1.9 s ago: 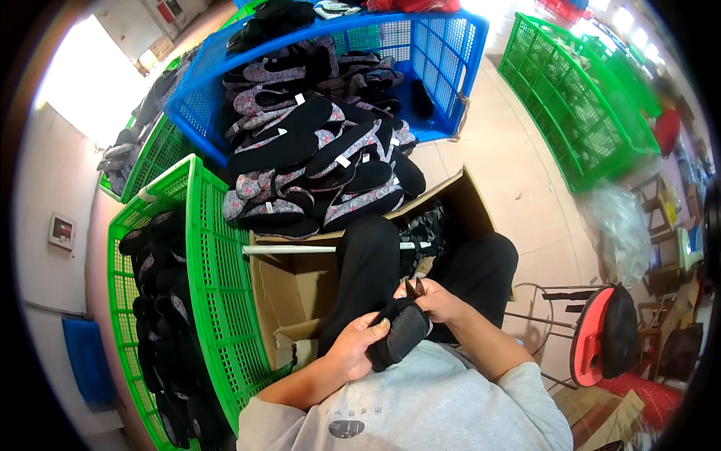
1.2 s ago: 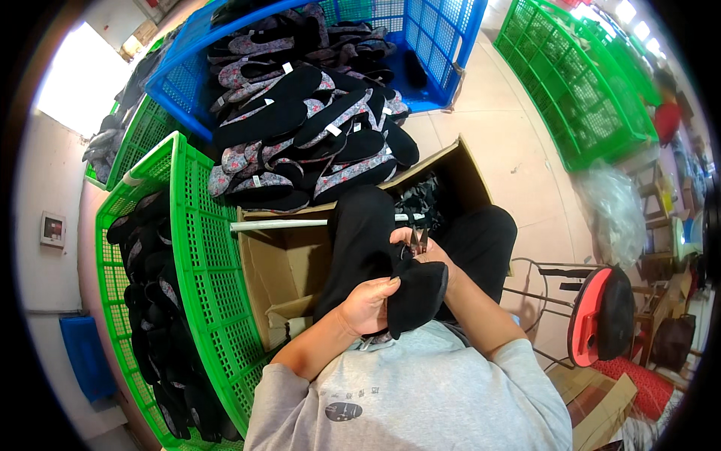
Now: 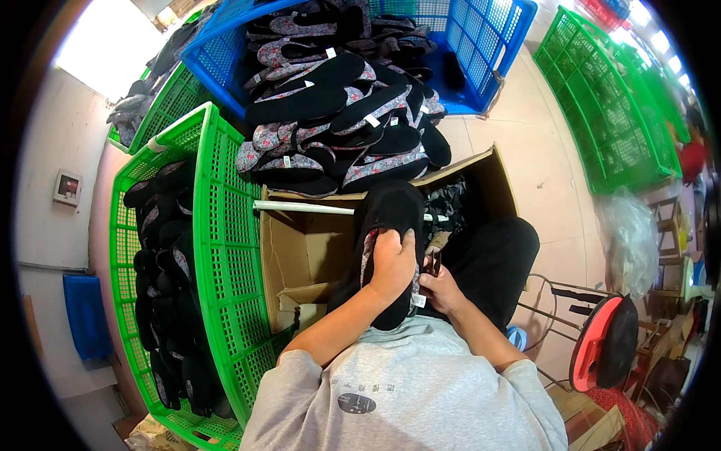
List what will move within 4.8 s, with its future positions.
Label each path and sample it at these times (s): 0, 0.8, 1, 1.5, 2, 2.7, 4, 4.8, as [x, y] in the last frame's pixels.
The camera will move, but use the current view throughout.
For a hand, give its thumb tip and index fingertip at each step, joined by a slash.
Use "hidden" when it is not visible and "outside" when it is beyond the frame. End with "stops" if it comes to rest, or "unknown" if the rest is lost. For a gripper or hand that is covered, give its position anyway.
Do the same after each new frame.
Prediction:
black slipper with floral lining: [390, 250] [394, 259] [391, 260] [390, 259] [382, 234] [380, 231] [380, 227] [378, 225]
small metal thread snips: [433, 264] [434, 265] [433, 266] [429, 270] [452, 251] [451, 254] [422, 282] [421, 280]
left hand: [412, 231]/[403, 243] [382, 250]/[379, 239] [380, 259]/[373, 249] [362, 253]/[356, 250] [350, 232]/[341, 236] [412, 270]/[408, 262] [418, 259]/[423, 253] [419, 256]/[419, 249]
right hand: [417, 276]/[419, 265] [411, 277]/[415, 268] [410, 277]/[414, 269] [411, 275]/[420, 277] [440, 254]/[433, 244] [431, 257]/[432, 241] [425, 293]/[430, 280] [421, 288]/[429, 279]

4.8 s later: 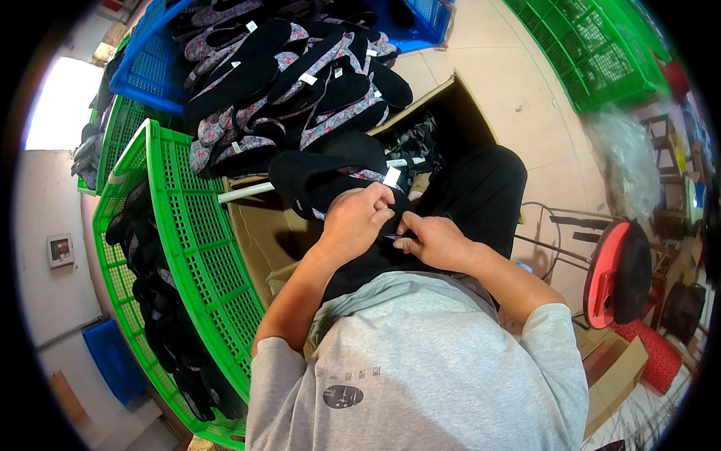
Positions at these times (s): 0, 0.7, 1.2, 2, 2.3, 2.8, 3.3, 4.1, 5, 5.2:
black slipper with floral lining: [335, 188] [337, 185] [336, 184] [336, 184] [335, 183] [346, 195] [347, 202] [358, 183] [425, 162] [447, 173]
small metal thread snips: [397, 237] [411, 195] [408, 197] [404, 195] [413, 186] [423, 204] [420, 208] [431, 200] [490, 194] [504, 193]
left hand: [387, 211]/[385, 203] [387, 196]/[385, 188] [385, 192]/[382, 191] [385, 194]/[381, 194] [382, 195]/[379, 192] [381, 181]/[379, 176] [399, 151]/[396, 151] [294, 218]/[277, 210] [427, 174]/[416, 175] [438, 167]/[434, 173]
right hand: [398, 245]/[406, 233] [412, 204]/[421, 195] [409, 206]/[417, 193] [407, 205]/[415, 194] [409, 200]/[416, 186] [401, 215]/[404, 196] [398, 219]/[402, 198] [421, 203]/[412, 193] [476, 181]/[461, 179] [486, 188]/[484, 172]

